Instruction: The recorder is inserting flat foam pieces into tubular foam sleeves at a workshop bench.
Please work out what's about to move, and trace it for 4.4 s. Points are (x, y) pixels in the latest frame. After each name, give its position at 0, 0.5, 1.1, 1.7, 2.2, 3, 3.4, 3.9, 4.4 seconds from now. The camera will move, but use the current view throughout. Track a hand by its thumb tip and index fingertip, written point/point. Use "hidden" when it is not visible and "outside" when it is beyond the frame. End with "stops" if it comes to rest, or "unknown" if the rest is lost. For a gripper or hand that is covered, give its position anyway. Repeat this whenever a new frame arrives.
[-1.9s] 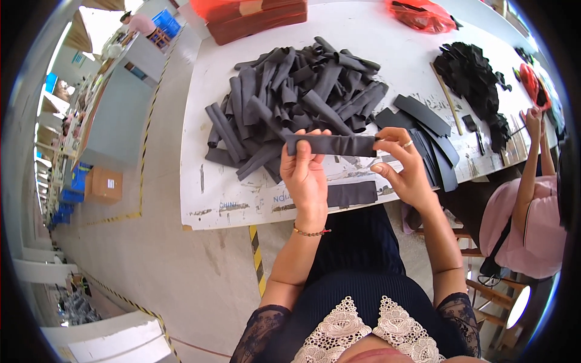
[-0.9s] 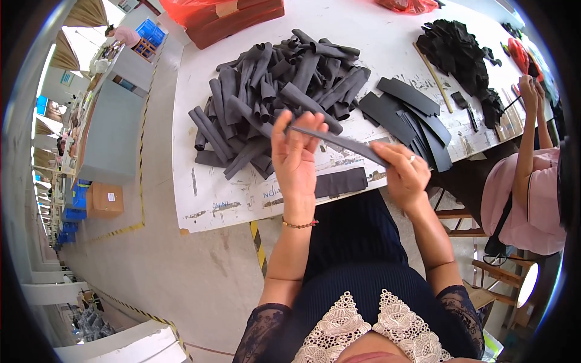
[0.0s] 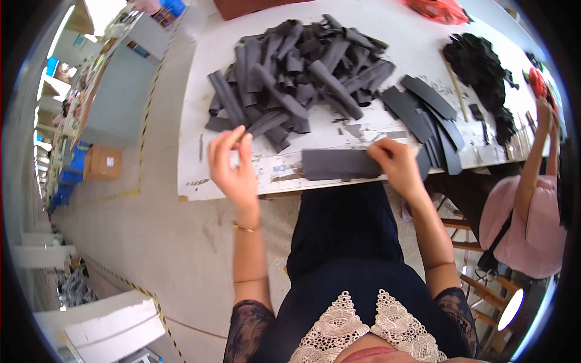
gray foam sleeve: (341, 163) (353, 164) stops
gray foam sleeve: (268, 123) (274, 138) (318, 98) (374, 83) (356, 89) (353, 95) (356, 95) (342, 105) (342, 109)
flat black foam piece: hidden (389, 107) (399, 114) (430, 132) (416, 142) (405, 128) (397, 141) (384, 140) (382, 140)
left hand: (246, 137)/(241, 128) (262, 139)/(259, 135) (322, 118)/(320, 97) (380, 81)/(381, 84) (363, 85)/(364, 86) (378, 105)/(365, 91) (399, 117)/(397, 94) (377, 112)/(389, 109) (374, 114)/(390, 112)
right hand: (371, 150)/(372, 150) (389, 121)/(396, 115) (418, 116)/(413, 93) (421, 156)/(439, 160) (408, 156)/(413, 129) (404, 140)/(406, 116) (381, 153)/(404, 121) (389, 163)/(400, 147) (383, 158)/(391, 145)

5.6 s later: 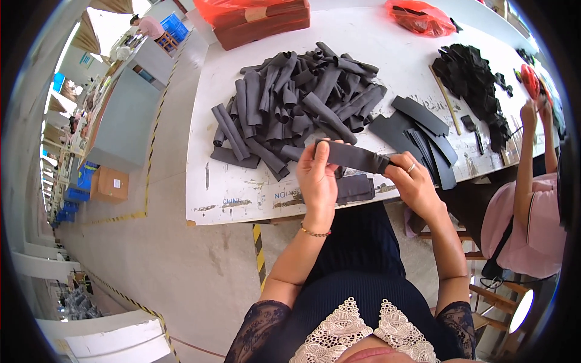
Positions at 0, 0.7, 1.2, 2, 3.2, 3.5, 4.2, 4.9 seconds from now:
gray foam sleeve: (351, 157) (353, 156) (340, 142) (344, 168) (351, 190) stops
gray foam sleeve: (294, 153) (294, 153) hidden hidden (345, 144) (350, 146) (327, 139) (322, 140)
flat black foam piece: hidden hidden hidden hidden (395, 137) (397, 137) (378, 164) (386, 173)
left hand: (320, 145)/(323, 138) (302, 145)/(310, 140) (324, 146)/(329, 142) (287, 143)/(302, 134) (333, 152)/(331, 146) (330, 158)/(330, 153) (323, 140)/(331, 132) (316, 131)/(330, 131)
right hand: (390, 178)/(391, 172) (384, 158)/(382, 159) (371, 185)/(376, 155) (377, 162)/(373, 167) (413, 142)/(408, 127) (406, 127)/(400, 112) (377, 187)/(388, 167) (384, 195)/(398, 185)

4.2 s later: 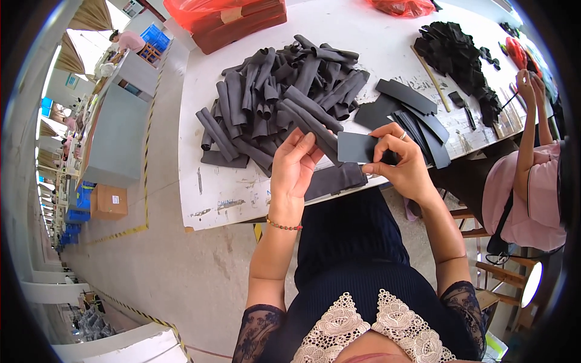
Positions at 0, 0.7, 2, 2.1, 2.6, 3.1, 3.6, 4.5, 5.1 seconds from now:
gray foam sleeve: (310, 130) (307, 131) (301, 140) (284, 141) (294, 144) (308, 149) (305, 153) (314, 159) (311, 155)
flat black foam piece: (365, 149) (375, 158) (361, 151) (346, 159) (347, 161) hidden hidden hidden hidden
left hand: (306, 131)/(313, 122) (299, 124)/(313, 122) (341, 150)/(311, 113) (330, 143)/(336, 117) (334, 140)/(347, 131) (314, 137)/(327, 125) (317, 141)/(331, 129) (277, 164)/(275, 158) (272, 156)/(271, 151)
right hand: (367, 173)/(376, 151) (375, 179)/(388, 168) (357, 165)/(362, 132) (345, 173)/(348, 145) (353, 180)/(355, 162) (360, 166)/(362, 159) (356, 164)/(358, 159) (367, 166)/(373, 151) (344, 164)/(345, 152)

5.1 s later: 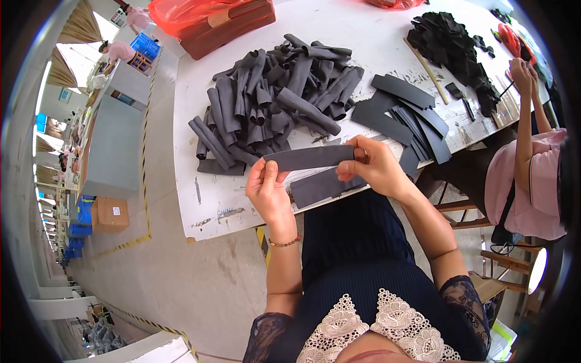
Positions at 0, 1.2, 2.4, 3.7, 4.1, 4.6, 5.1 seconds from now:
gray foam sleeve: (309, 158) (293, 179) (336, 210) (327, 200) (317, 170) (298, 192) (283, 193)
left hand: (269, 162)/(267, 156) (289, 162)/(293, 169) (324, 161)/(325, 162) (329, 171)/(334, 179) (257, 157)/(297, 130) (299, 152)/(320, 148) (259, 153)/(283, 148)
right hand: (342, 166)/(343, 152) (365, 171)/(354, 165) (335, 151)/(342, 161) (358, 198)/(341, 172) (349, 162)/(345, 159) (337, 172)/(335, 167) (336, 179)/(333, 174)

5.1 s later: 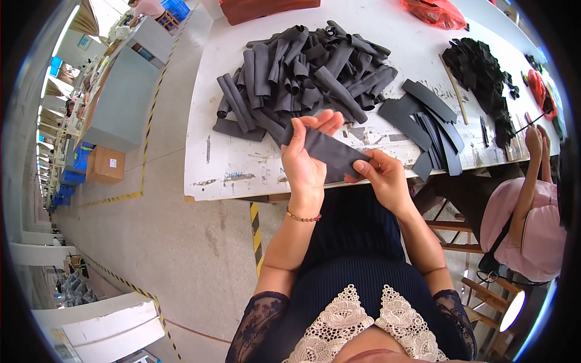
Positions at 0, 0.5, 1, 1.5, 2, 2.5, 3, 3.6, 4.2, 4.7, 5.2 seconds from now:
gray foam sleeve: (327, 152) (335, 153) (346, 168) (347, 148) (337, 159) stops
gray foam sleeve: (270, 125) (270, 125) (270, 125) (270, 125) (265, 125) (296, 124) (305, 125) (304, 125) (280, 133) (299, 135) (314, 138)
flat black foam piece: (405, 120) (405, 120) (405, 120) (405, 120) (396, 117) (385, 131) (368, 147) (361, 137) (344, 152) (351, 159) hidden
left hand: (291, 119)/(315, 121) (293, 122)/(315, 122) (341, 185)/(331, 147) (341, 167)/(342, 150) (258, 125)/(263, 129) (295, 122)/(305, 120) (303, 121)/(311, 116) (319, 126)/(313, 114) (328, 125)/(338, 113) (340, 130)/(361, 127) (321, 125)/(335, 112)
right hand: (356, 164)/(353, 159) (366, 146)/(364, 155) (367, 160)/(371, 153) (358, 160)/(358, 136) (401, 139)/(403, 133) (386, 149)/(394, 134) (375, 161)/(371, 131) (375, 149)/(369, 127) (344, 170)/(350, 144) (354, 171)/(354, 153) (364, 159)/(367, 153)

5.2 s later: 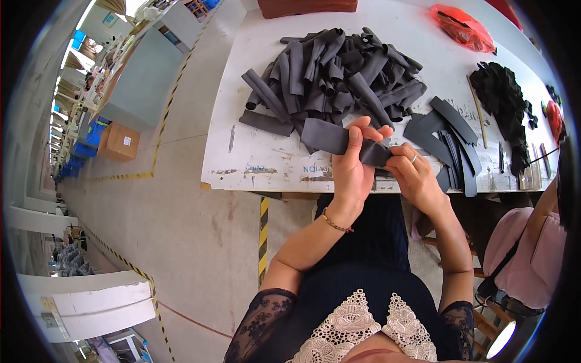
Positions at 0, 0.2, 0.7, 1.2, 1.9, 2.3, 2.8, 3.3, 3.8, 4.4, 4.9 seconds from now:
gray foam sleeve: (343, 142) (344, 144) (351, 144) (347, 147) (357, 150) (362, 150) (360, 155) (374, 160) (367, 162) stops
gray foam sleeve: (266, 94) (266, 94) (266, 94) (266, 94) (266, 94) (266, 94) (266, 94) (266, 94) (268, 94) (289, 108) (311, 117)
flat black foam piece: (428, 140) (428, 140) (428, 140) (428, 140) (428, 140) (428, 140) (428, 140) (428, 140) (422, 138) (389, 144) (367, 152)
left hand: (354, 131)/(367, 119) (358, 134)/(372, 126) (318, 132)/(321, 125) (311, 137)/(313, 129) (315, 135)/(319, 129) (320, 132)/(323, 128) (323, 139)/(327, 137) (269, 115)/(269, 114) (271, 100)/(263, 98) (295, 113)/(295, 109) (318, 115)/(324, 110)
right hand: (388, 169)/(392, 163) (387, 169)/(391, 164) (391, 164)/(393, 159) (390, 170)/(392, 162) (389, 154)/(390, 154) (391, 146)/(391, 146) (386, 160)/(388, 157) (398, 154)/(401, 157) (429, 159)/(429, 154) (385, 164)/(399, 156) (381, 164)/(375, 143)

